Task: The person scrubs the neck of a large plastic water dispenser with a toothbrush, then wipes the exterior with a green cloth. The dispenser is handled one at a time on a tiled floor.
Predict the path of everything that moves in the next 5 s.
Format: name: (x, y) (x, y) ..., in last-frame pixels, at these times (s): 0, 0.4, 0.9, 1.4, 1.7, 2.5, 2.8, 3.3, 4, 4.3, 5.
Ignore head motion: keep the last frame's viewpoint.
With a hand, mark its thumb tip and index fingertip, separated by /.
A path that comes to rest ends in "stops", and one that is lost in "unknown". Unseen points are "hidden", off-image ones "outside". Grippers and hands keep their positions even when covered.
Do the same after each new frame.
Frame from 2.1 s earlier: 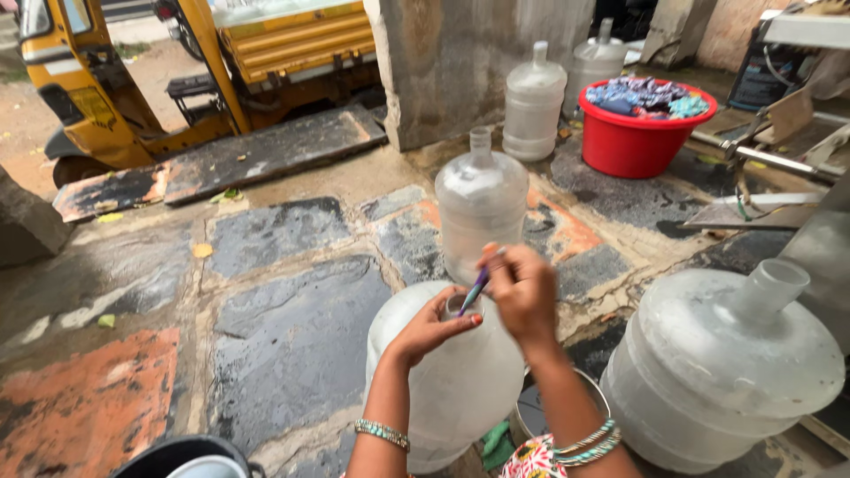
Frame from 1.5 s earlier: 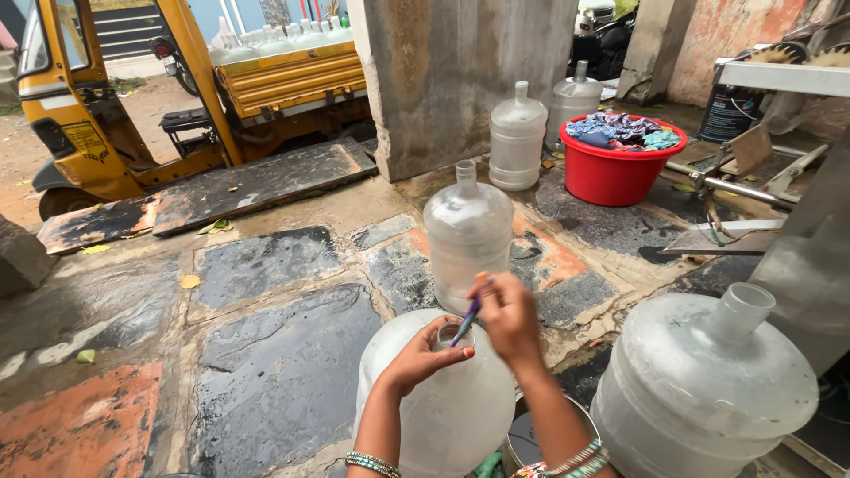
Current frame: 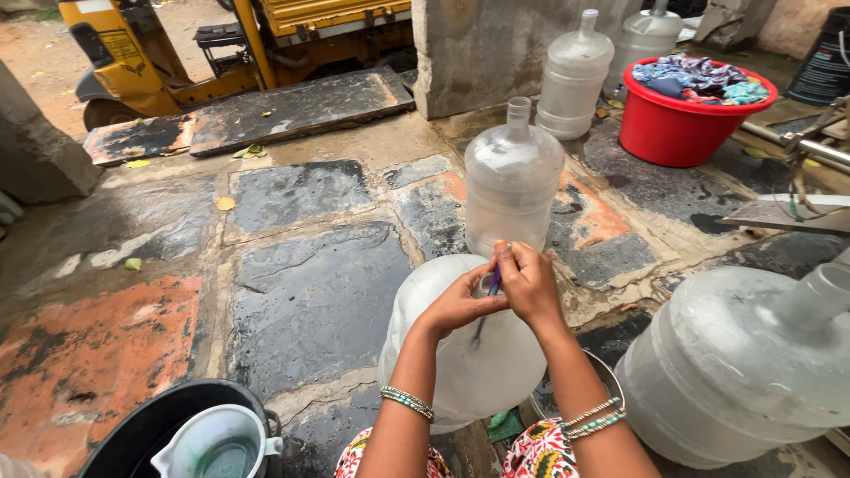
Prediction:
purple toothbrush: (493, 287) (517, 271) (512, 263) (475, 274) (481, 264) (474, 271) (472, 274) (475, 280) (477, 276) (475, 256) (464, 263)
large translucent plastic water jug: (462, 348) (459, 345) (455, 337) (450, 330) (450, 330) (444, 322) (444, 322) (463, 329) (457, 332) (450, 325) (448, 309)
left hand: (512, 301)/(507, 264) (508, 301)/(504, 282) (499, 297)/(497, 279) (490, 292)/(492, 260) (476, 287)/(485, 254) unknown
right hand: (502, 240)/(496, 263) (555, 221)/(539, 246) (540, 213)/(524, 241) (487, 225)/(482, 250) (499, 223)/(489, 246) (469, 252)/(473, 270) (469, 252)/(472, 270) (477, 247)/(476, 269) (480, 230)/(479, 254) (487, 211)/(482, 226) (466, 230)/(470, 245)

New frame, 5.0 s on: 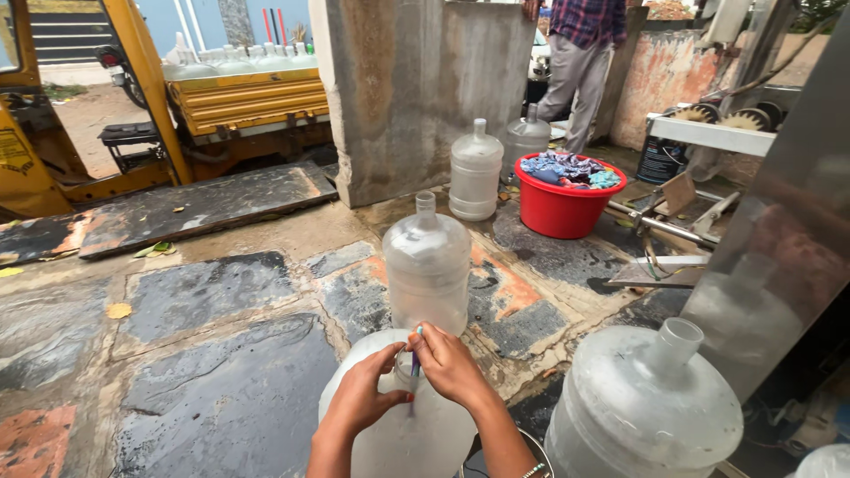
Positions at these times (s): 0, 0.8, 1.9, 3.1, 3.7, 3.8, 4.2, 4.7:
large translucent plastic water jug: (401, 418) (410, 424) (410, 426) (396, 383) (385, 397) (385, 399) (388, 395) (389, 407)
left hand: (413, 402)/(404, 343) (439, 402)/(419, 355) (442, 402)/(420, 356) (435, 397)/(419, 343) (420, 410)/(402, 352) (418, 408)/(405, 351) stops
right hand: (413, 334)/(419, 347) (410, 323)/(418, 350) (422, 322)/(422, 348) (423, 317)/(418, 337) (412, 317)/(409, 338) (398, 320)/(403, 342) (425, 305)/(416, 332) (407, 317)/(403, 344)

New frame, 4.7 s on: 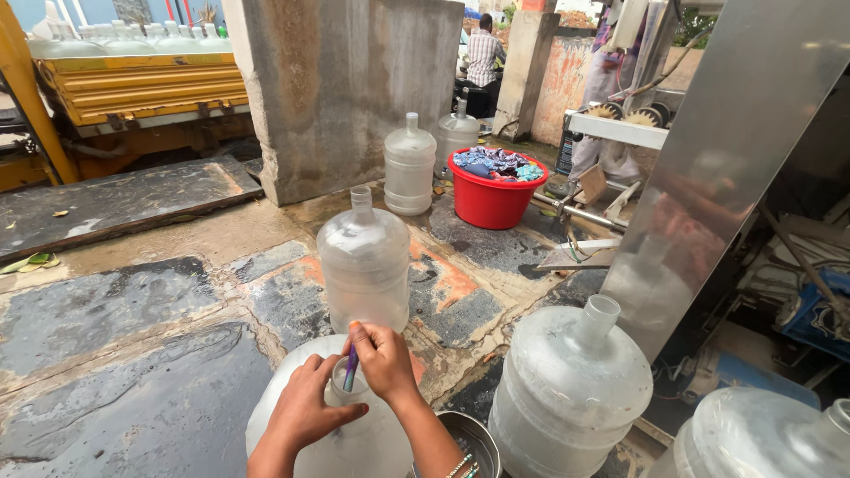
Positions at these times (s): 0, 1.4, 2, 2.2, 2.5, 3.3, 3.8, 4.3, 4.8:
purple toothbrush: (351, 368) (339, 366) (339, 363) (353, 351) (329, 365) (338, 370) (331, 361) (329, 353) (329, 371)
large translucent plastic water jug: (335, 418) (320, 426) (318, 427) (319, 428) (322, 428) (324, 435) (323, 434) (315, 442) (305, 455)
left hand: (363, 413)/(344, 362) (339, 420)/(324, 371) (338, 419)/(326, 370) (338, 416)/(323, 366) (341, 416)/(325, 362) (341, 421)/(331, 367) (358, 396)/(324, 346) (345, 396)/(322, 347) (355, 402)/(339, 366)
right hand: (351, 321)/(347, 351) (350, 314)/(343, 341) (351, 317)/(342, 341) (383, 309)/(368, 327) (339, 325)/(333, 346) (343, 326)/(336, 346) (339, 326)/(336, 342) (331, 336)/(329, 343) (336, 333)/(329, 347)

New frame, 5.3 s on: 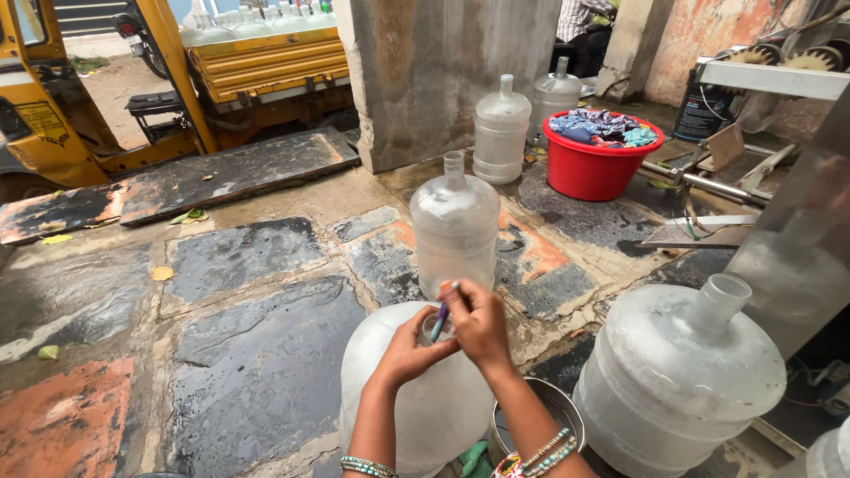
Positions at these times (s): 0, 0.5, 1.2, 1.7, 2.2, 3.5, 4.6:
purple toothbrush: (440, 320) (456, 309) (455, 309) (444, 324) (442, 323) (430, 336) (451, 329)
right hand: (446, 284)/(441, 295) (479, 273)/(467, 288) (486, 270)/(471, 285) (445, 283)/(443, 307) (449, 280)/(441, 306) (427, 289)/(430, 314) (457, 284)/(453, 311)

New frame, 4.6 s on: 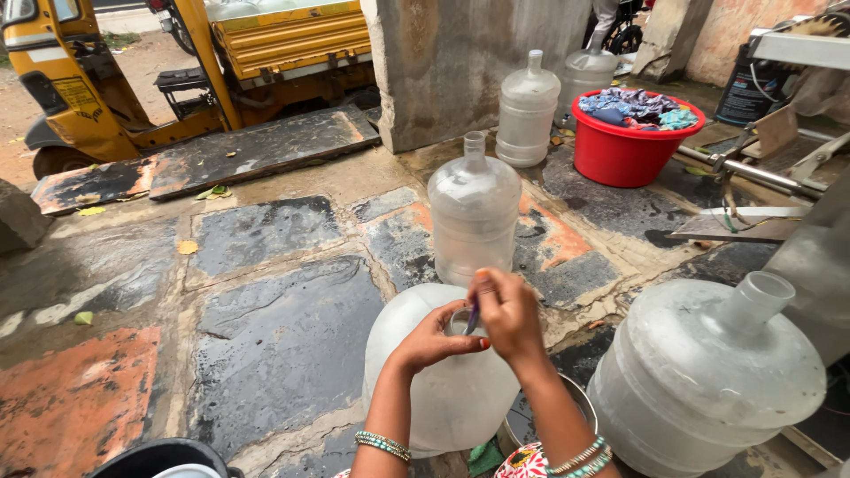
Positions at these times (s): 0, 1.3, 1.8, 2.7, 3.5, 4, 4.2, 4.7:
purple toothbrush: (473, 316) (470, 318) (478, 313) (456, 309) (466, 311) stops
left hand: (483, 346)/(483, 310) (483, 342)/(488, 310) (483, 344)/(479, 317) (482, 344)/(467, 297) (487, 340)/(482, 308) (484, 339)/(475, 303) (488, 340)/(474, 290) (488, 339)/(477, 298)
right hand: (481, 271)/(475, 299) (473, 278)/(470, 304) (494, 272)/(485, 296) (458, 285)/(458, 298) (474, 271)/(468, 292) stops

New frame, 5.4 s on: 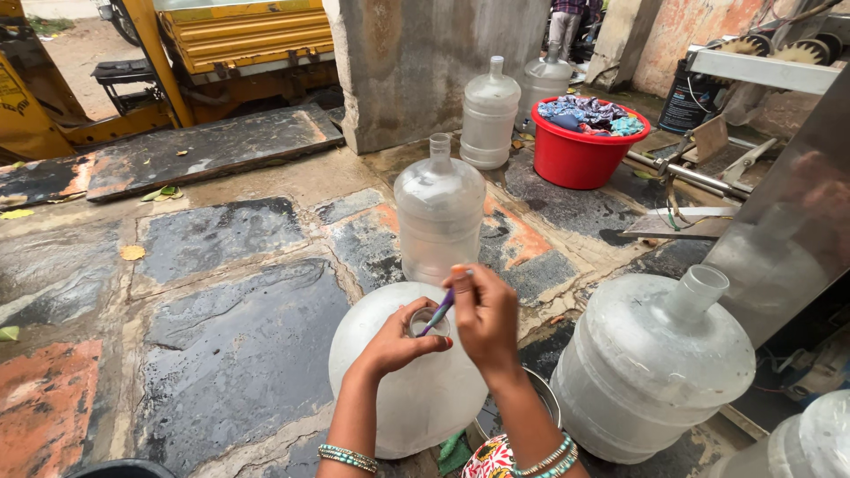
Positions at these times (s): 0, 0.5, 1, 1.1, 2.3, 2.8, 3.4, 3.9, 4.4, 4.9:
purple toothbrush: (440, 312) (424, 326) (441, 315) (430, 319) (425, 324) (458, 309) (458, 311) (426, 326) (435, 317) (428, 326)
left hand: (446, 346)/(437, 318) (447, 347)/(447, 306) (448, 348)/(441, 324) (450, 348)/(446, 312) (447, 345)/(449, 307) (452, 346)/(444, 320) (455, 343)/(444, 318) (448, 348)/(440, 301) (452, 346)/(448, 305) (455, 347)/(446, 291)
right hand: (458, 270)/(450, 289) (425, 285)/(429, 304) (461, 273)/(447, 286) (437, 281)/(430, 297) (430, 285)/(432, 304) (495, 265)/(476, 285) (488, 275)/(470, 295) (429, 284)/(427, 308) (442, 277)/(436, 297) (431, 279)/(428, 301)

